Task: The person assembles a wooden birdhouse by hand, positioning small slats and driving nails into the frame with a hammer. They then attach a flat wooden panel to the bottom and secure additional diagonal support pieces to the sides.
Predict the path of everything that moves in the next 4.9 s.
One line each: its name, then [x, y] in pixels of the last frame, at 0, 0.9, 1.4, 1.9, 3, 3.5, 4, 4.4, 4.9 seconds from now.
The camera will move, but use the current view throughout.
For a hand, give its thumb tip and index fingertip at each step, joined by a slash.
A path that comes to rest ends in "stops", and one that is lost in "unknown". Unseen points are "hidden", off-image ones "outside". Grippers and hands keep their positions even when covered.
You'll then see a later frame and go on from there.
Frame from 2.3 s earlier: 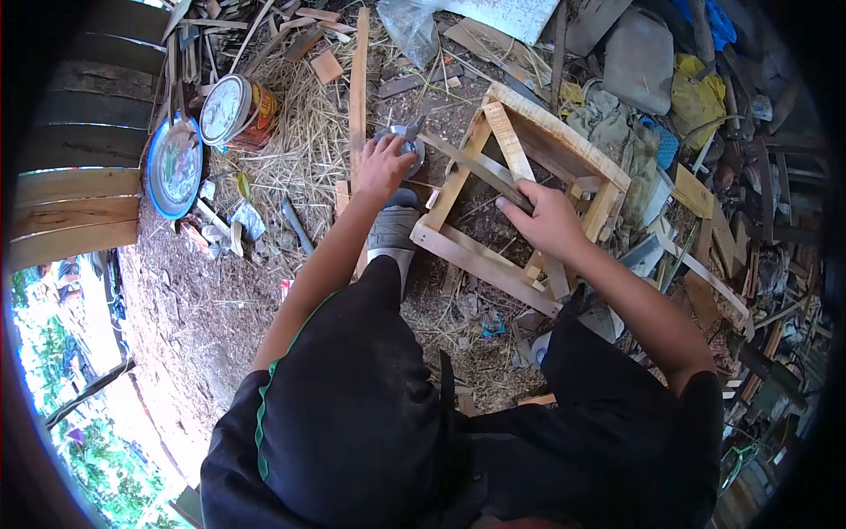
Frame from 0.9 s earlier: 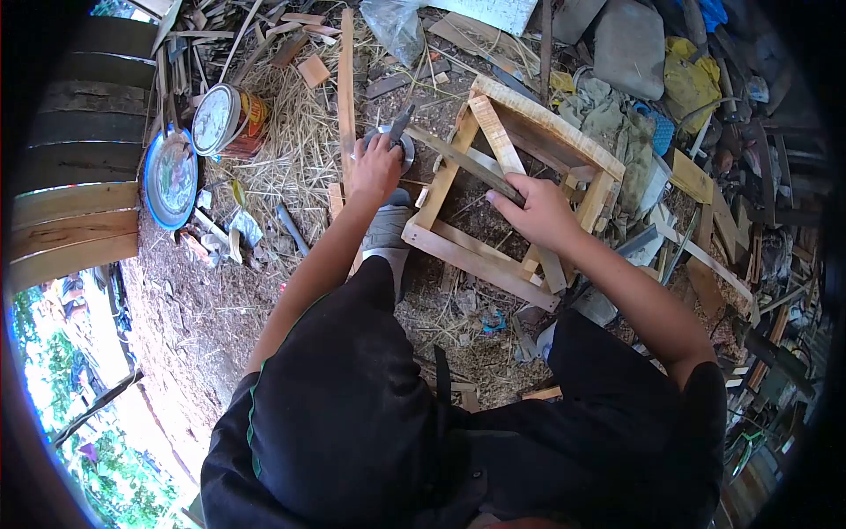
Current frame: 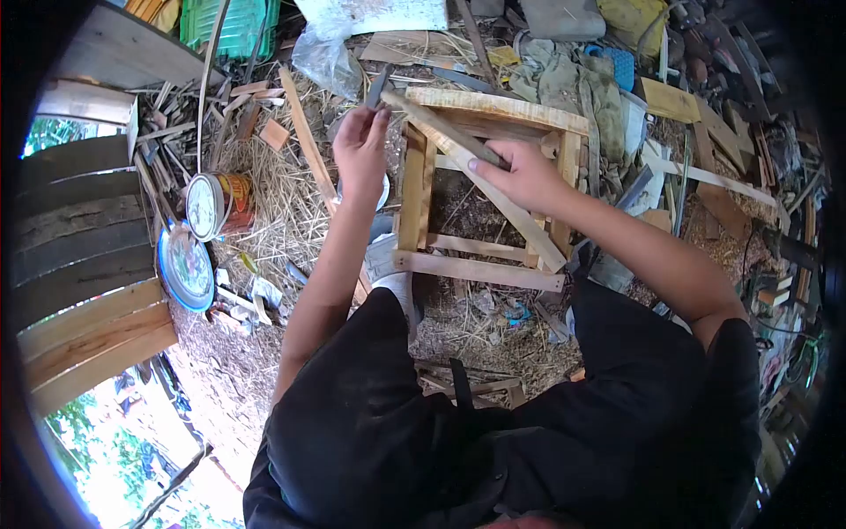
wooden-handled hammer: [434, 122] [487, 103] [483, 107] [479, 108] [469, 120] [474, 122] [466, 97] [469, 100] [498, 81]
small metal nail: [374, 116] [409, 105] [419, 106] [414, 105] [409, 113] [408, 114] [412, 112] [412, 111] [421, 111]
left hand: [383, 113]/[381, 109] [416, 107]/[415, 103] [422, 111]/[419, 106] [417, 112]/[415, 106] [416, 116]/[390, 105] [417, 116]/[390, 107] [416, 116]/[391, 106] [416, 116]/[390, 108] [427, 117]/[407, 105]
right hand: [471, 167]/[482, 173] [519, 149]/[522, 154] [518, 151]/[522, 153] [513, 153]/[524, 161] [512, 152]/[528, 164] [515, 150]/[532, 159] [517, 139]/[533, 153] [515, 136]/[525, 148] [534, 120]/[542, 144]

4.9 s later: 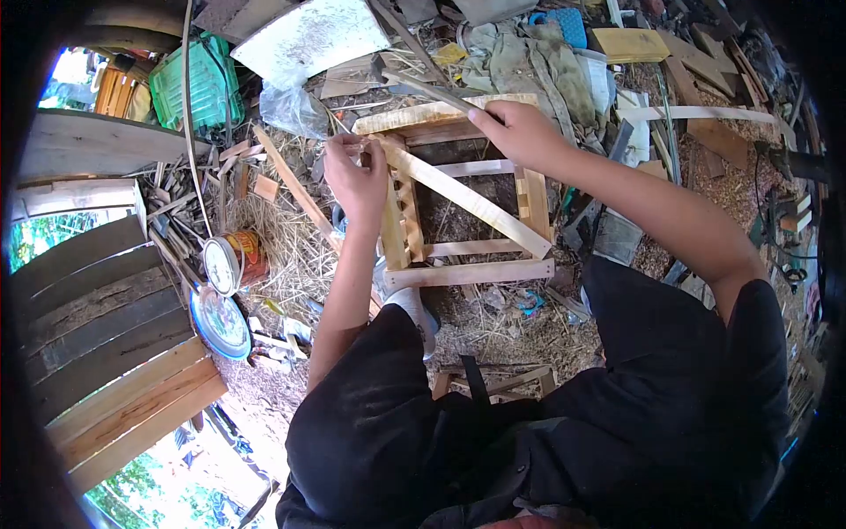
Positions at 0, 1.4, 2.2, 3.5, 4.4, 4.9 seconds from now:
wooden-handled hammer: [426, 90] [461, 58] [404, 126] [404, 128] [397, 94] [431, 85]
wooden birdhouse frame: [461, 190] [458, 168] [456, 191] [445, 191] stops
pale wooden brace slat: [464, 196] [466, 147] [455, 192] [443, 187] stops
left hand: [376, 144]/[353, 140] [409, 106]/[357, 94] [400, 153]/[363, 153] [410, 166]/[373, 156] stops
right hand: [470, 116]/[491, 135] [493, 77]/[510, 92] [452, 142]/[469, 144] [454, 145]/[477, 144] [452, 133]/[472, 133] [468, 130]/[479, 132]

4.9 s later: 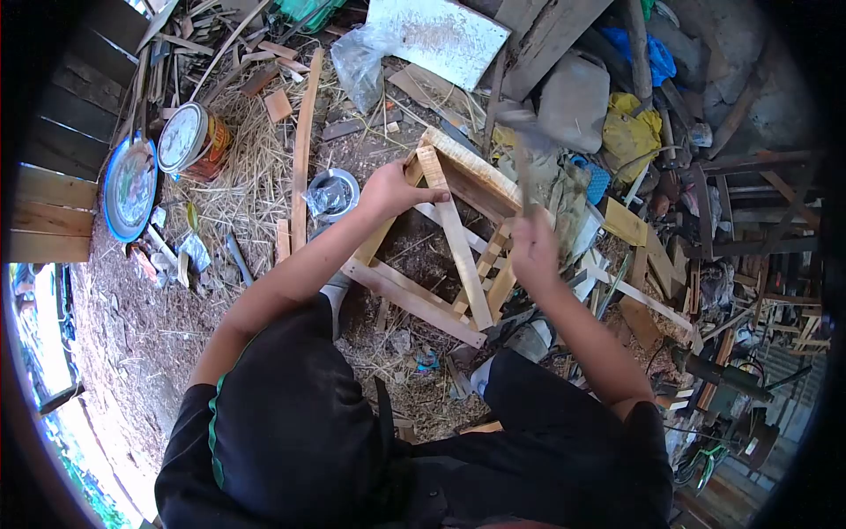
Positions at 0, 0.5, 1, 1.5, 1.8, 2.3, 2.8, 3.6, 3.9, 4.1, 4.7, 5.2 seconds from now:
wooden-handled hammer: [522, 165] [470, 179] [494, 152] [525, 152] [477, 169] [522, 149] [479, 177] [408, 221] [413, 223] [429, 204] [490, 197] [623, 309]
small metal nail: hidden hidden hidden hidden hidden hidden hidden hidden hidden hidden [345, 192] [362, 140]
left hand: [445, 201]/[405, 163] [447, 201]/[412, 168] [443, 201]/[405, 166] [447, 198]/[406, 160] [445, 202]/[407, 167] [445, 200]/[408, 163] [444, 197]/[410, 172] [323, 198]/[321, 192] [345, 202]/[345, 191] [340, 200]/[339, 194] [343, 195]/[347, 191] [347, 131]/[354, 136]
right hand: [524, 215]/[520, 219] [497, 220]/[507, 219] [514, 205]/[522, 218] [511, 219]/[514, 225] [498, 224]/[504, 224] [508, 215]/[506, 218] [488, 226]/[501, 231] [439, 264]/[454, 259] [439, 264]/[456, 263] [455, 249]/[469, 258] [500, 247]/[509, 264] [629, 363]/[633, 354]

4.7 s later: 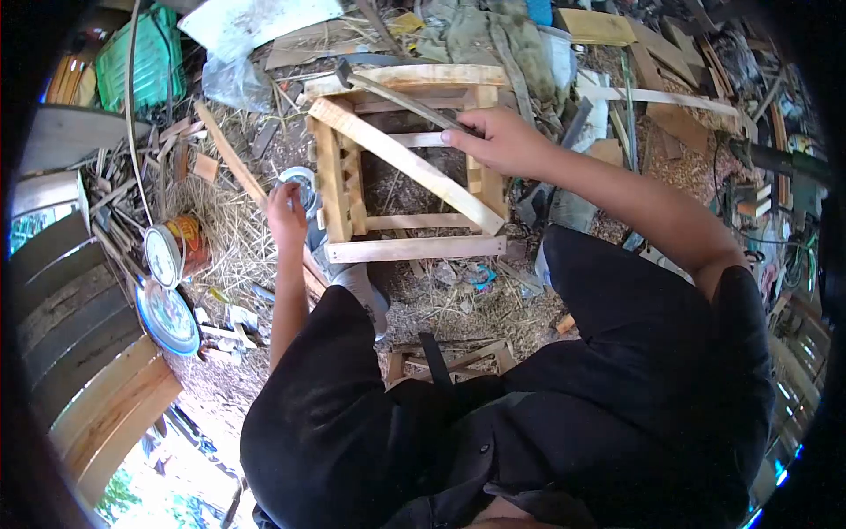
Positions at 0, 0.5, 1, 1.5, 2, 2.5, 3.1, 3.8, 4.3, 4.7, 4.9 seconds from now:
wooden-handled hammer: [397, 99] [604, 153] [642, 324] [580, 275] [548, 269] [545, 280] [519, 274] [527, 276] [522, 278] [529, 282] [517, 287]
small metal nail: [296, 189] [183, 205] [509, 225] [500, 228] [504, 237] [498, 237] [489, 237] stops
left hand: [295, 193]/[297, 187] [168, 214]/[176, 210] [505, 237]/[515, 231] [496, 233]/[494, 228] [501, 240]/[498, 239] [494, 248]/[497, 240] [492, 246]/[487, 226] stops
right hand: [445, 140]/[472, 149] [665, 231]/[672, 201] [614, 375]/[598, 378] [565, 316]/[558, 330] [540, 311]/[535, 317] [537, 329]/[527, 328] [532, 325]/[526, 324] [535, 331]/[531, 329] stops

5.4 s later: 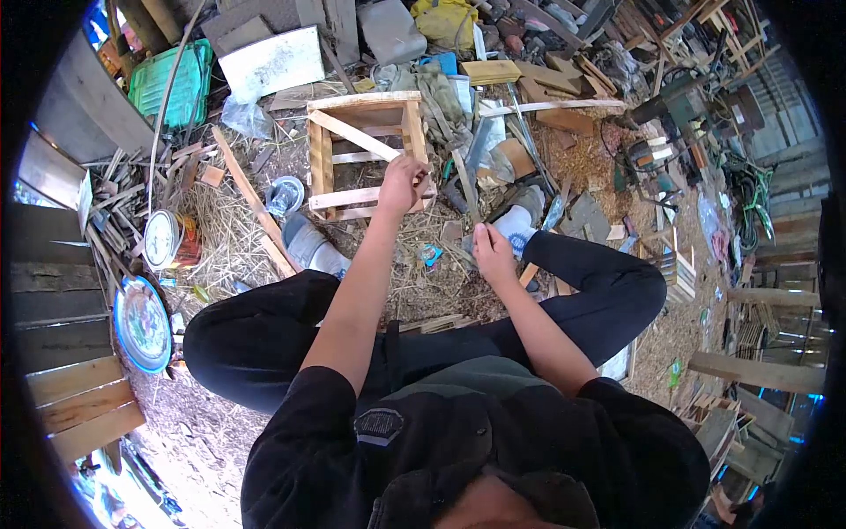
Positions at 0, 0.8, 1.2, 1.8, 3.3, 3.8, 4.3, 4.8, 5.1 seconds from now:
wooden-handled hammer: [465, 186] [450, 198] [449, 198] [447, 202] [448, 210] [446, 200] [443, 192] [468, 185] [456, 188]
left hand: [426, 179]/[425, 171] [424, 181]/[419, 177] [425, 180]/[420, 177] [403, 162]/[390, 136] unknown
right hand: [478, 227]/[475, 242] [466, 232]/[467, 246] [466, 230]/[468, 246] [466, 236]/[463, 251] [452, 230]/[442, 257] [459, 231]/[456, 253] [459, 231]/[456, 248] [473, 226]/[464, 238] [467, 227]/[461, 240]

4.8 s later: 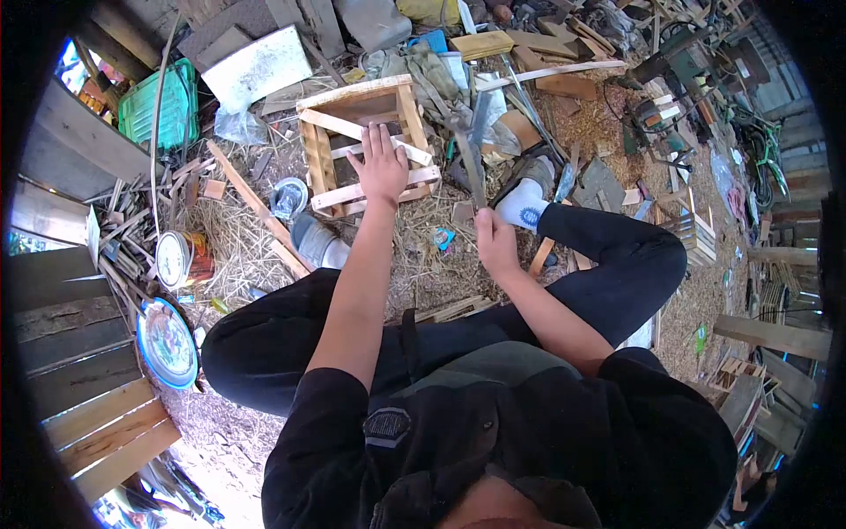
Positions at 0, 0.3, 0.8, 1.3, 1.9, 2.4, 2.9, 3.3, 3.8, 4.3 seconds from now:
wooden-handled hammer: [469, 165] [457, 170] [452, 173] [474, 177] [464, 189] [460, 188] [458, 185] [458, 185] [458, 182] [450, 182]
right hand: [479, 208]/[472, 220] [473, 210]/[469, 224] [469, 213]/[473, 225] [478, 211]/[462, 226] [471, 215]/[458, 235] stops

